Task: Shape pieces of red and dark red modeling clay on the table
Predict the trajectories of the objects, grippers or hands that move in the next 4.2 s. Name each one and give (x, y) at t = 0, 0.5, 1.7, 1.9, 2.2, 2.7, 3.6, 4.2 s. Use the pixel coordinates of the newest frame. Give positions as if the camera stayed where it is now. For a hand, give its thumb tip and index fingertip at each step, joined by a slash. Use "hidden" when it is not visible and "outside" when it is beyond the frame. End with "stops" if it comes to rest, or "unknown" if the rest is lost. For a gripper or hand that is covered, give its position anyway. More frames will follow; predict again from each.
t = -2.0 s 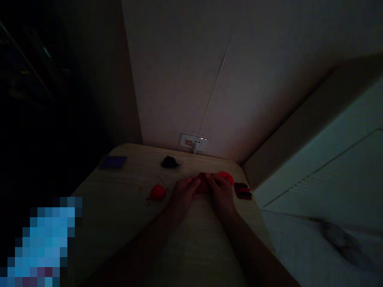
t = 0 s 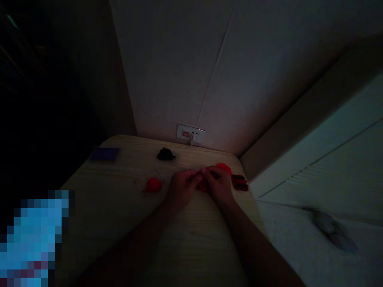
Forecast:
dark red clay piece: (202, 184) (201, 183) (204, 182) (202, 183) (201, 182) (201, 179) (196, 179) (196, 173)
left hand: (204, 176)/(206, 180) (202, 172)/(203, 178) (204, 174)/(204, 178) (202, 174)/(202, 179) (202, 171)/(201, 181) (202, 174)/(202, 175) (199, 172)/(197, 171) (194, 166)/(196, 167)

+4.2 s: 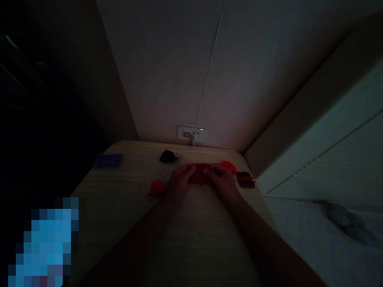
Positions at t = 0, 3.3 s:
dark red clay piece: (200, 173) (190, 188)
right hand: (202, 171)/(204, 170) (191, 172)/(177, 173)

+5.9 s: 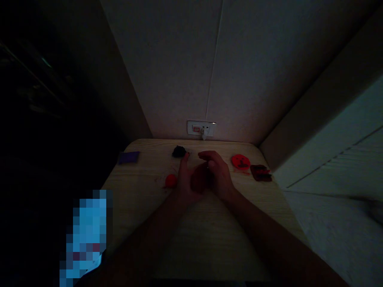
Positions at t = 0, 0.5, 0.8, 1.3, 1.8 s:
dark red clay piece: (200, 179) (206, 163) (203, 162) (205, 161) (191, 173)
left hand: (190, 152)/(209, 162) (202, 154)/(205, 154) (206, 160)/(205, 156) (207, 160)/(205, 158) (180, 150)/(203, 155)
right hand: (210, 161)/(200, 156) (208, 155)/(212, 155) (207, 156)/(209, 154) (208, 156)/(209, 155) (194, 184)/(189, 168)

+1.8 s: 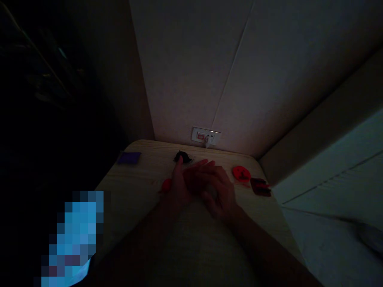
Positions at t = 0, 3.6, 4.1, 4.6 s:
dark red clay piece: (194, 180) hidden (201, 192) (206, 188)
left hand: (185, 156)/(208, 163) (209, 168)/(221, 174) unknown
right hand: (198, 193)/(194, 176) (193, 185)/(191, 186) (201, 178)/(189, 161) (214, 167)/(199, 160)

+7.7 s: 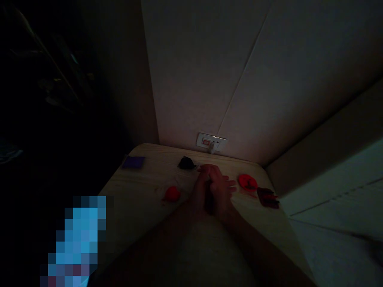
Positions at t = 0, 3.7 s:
dark red clay piece: (209, 198) (202, 191)
left hand: (207, 166)/(229, 171) (196, 161)/(219, 168)
right hand: (211, 182)/(196, 172) (200, 168)/(189, 168)

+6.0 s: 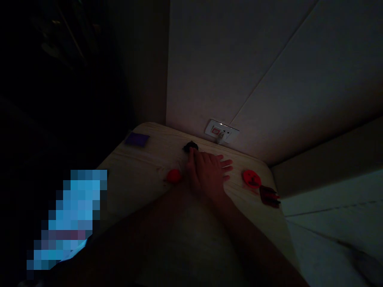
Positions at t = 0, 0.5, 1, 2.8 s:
right hand: (189, 163)/(191, 151) (183, 166)/(189, 161) (201, 155)/(192, 151) (197, 159)/(195, 152)

